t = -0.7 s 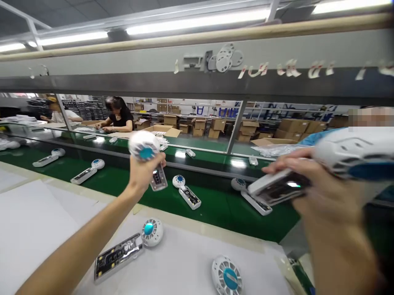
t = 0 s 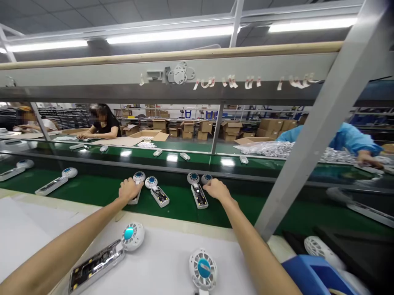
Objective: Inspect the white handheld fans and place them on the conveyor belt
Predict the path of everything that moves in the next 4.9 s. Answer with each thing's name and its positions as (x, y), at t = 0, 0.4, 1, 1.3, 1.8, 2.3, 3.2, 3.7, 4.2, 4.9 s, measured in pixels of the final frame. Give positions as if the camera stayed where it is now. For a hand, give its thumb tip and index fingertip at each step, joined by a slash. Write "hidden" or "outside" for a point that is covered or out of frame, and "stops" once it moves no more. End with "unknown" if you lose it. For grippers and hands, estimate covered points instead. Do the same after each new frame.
white handheld fan: (137, 186) (64, 170) stops
white handheld fan: (157, 191) (151, 190) (142, 153) (150, 159) (147, 161) (137, 160) (118, 158) (91, 157) (105, 158) (149, 188)
white handheld fan: (211, 186) (206, 193) (168, 152) (169, 153) (156, 159) (149, 160) (127, 158) (140, 158) (161, 165) (196, 188)
left hand: (142, 181)/(136, 181) (156, 187)/(151, 189) (164, 164)/(169, 157) (169, 174)/(168, 157) (169, 174)/(166, 155) (168, 175)/(165, 155) (167, 175)/(164, 157) (158, 165)/(149, 157) (138, 154)/(133, 151) (159, 183)/(156, 179)
right hand: (204, 187)/(207, 188) (204, 194)/(207, 196) (199, 169)/(198, 156) (194, 168)/(197, 152) (185, 172)/(190, 153) (187, 177)/(188, 155) (186, 174)/(189, 155) (202, 160)/(205, 159) (204, 161)/(211, 165) (195, 184)/(198, 186)

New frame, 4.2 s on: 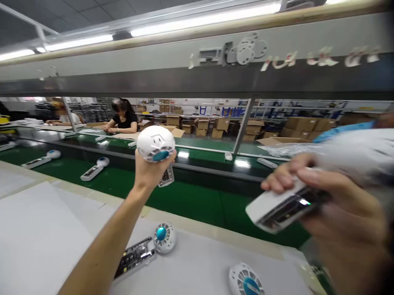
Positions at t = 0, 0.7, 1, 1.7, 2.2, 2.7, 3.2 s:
white handheld fan: (158, 154) (178, 186) (174, 181) (162, 181) stops
white handheld fan: hidden (244, 195) (214, 191) stops
white handheld fan: hidden (295, 203) (295, 203) (286, 183) (270, 147) (272, 154) (268, 153)
left hand: (177, 150)/(169, 146) (183, 181)/(179, 176) (175, 181)/(172, 171) (197, 200)/(201, 192) (197, 204)/(202, 200) stops
right hand: (270, 165)/(277, 170) (224, 186)/(226, 188) (234, 189)/(237, 188) unknown

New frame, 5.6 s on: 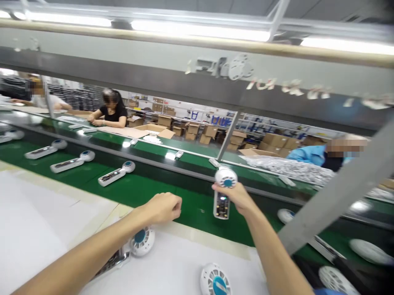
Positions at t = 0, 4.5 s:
white handheld fan: (128, 252) (192, 172)
white handheld fan: (224, 193) (85, 172)
white handheld fan: (305, 234) outside
left hand: (175, 211)/(175, 214) (197, 193)/(193, 173)
right hand: (213, 186)/(217, 184) outside

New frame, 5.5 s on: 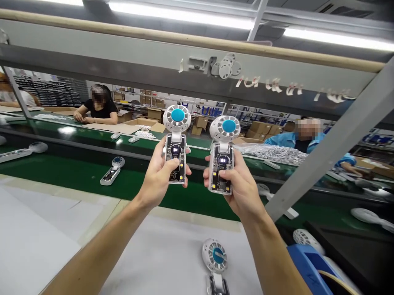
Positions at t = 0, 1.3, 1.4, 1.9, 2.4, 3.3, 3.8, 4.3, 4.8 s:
white handheld fan: (177, 144) (189, 149) (187, 148) (147, 156) (144, 155) (159, 179) (148, 176) (126, 168) (126, 168)
white handheld fan: (223, 154) (233, 157) (234, 156) (256, 163) (279, 171) (191, 190) stops
white handheld fan: hidden hidden hidden (237, 197) (237, 197) (213, 188) (212, 177) (226, 155) (193, 166)
left hand: (183, 158)/(176, 136) (195, 169)/(183, 136) (194, 168)/(180, 135) (165, 147)/(155, 150) (165, 148)/(155, 149) (165, 178)/(158, 175) (169, 172)/(171, 166) (209, 158)/(206, 155) (203, 156)/(198, 164)
right hand: (218, 171)/(222, 145) (228, 174)/(227, 143) (228, 173)/(228, 143) unknown

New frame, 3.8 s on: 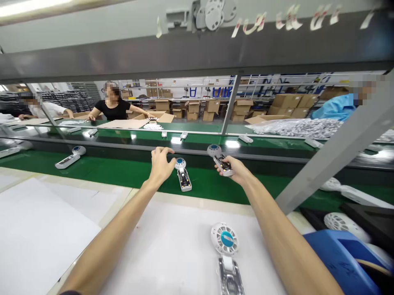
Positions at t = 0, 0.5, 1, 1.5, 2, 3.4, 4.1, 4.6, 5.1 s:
white handheld fan: (152, 165) (122, 158) stops
white handheld fan: (220, 161) (217, 128) (182, 147) (178, 149) (179, 149) (163, 139) (171, 164) (168, 160) (168, 160)
white handheld fan: hidden (362, 183) (362, 183) (362, 183) (362, 183) (246, 167) (234, 142) (213, 146) (210, 148)
left hand: (173, 160)/(175, 154) (207, 137)/(205, 135) (200, 137)/(197, 147) (197, 136)/(195, 146) (197, 136)/(194, 143) (181, 138)/(173, 134) (176, 160)/(170, 157) (211, 171)/(211, 165) (208, 167)/(200, 167)
right hand: (221, 159)/(217, 162) (213, 146)/(216, 119) (188, 164)/(190, 133) (187, 170)/(188, 133) (188, 166)/(187, 136) (244, 163)/(247, 164) (232, 152)/(228, 137) (216, 166)/(204, 139) (212, 168)/(201, 140)

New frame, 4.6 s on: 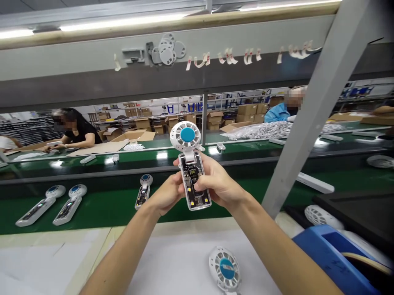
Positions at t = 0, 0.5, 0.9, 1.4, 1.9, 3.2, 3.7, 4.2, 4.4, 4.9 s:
white handheld fan: (191, 165) (188, 168) (189, 168) (191, 166) (194, 164) hidden hidden (145, 168) (160, 183) (158, 195)
white handheld fan: (308, 180) (308, 180) (308, 180) (308, 180) (308, 180) (308, 180) (241, 177) (239, 144) (237, 136) (245, 132)
left hand: (194, 192)/(193, 185) (190, 188)/(182, 189) (195, 192)/(195, 186) (193, 191)/(194, 186) (184, 181)/(182, 175) unknown
right hand: (195, 188)/(180, 160) (192, 191)/(177, 162) (193, 189)/(179, 160) (194, 184)/(180, 159) (198, 182)/(184, 155) (217, 181)/(217, 166) (221, 170)/(222, 172) (211, 158)/(209, 142) (211, 158)/(209, 135) (214, 160)/(209, 132)

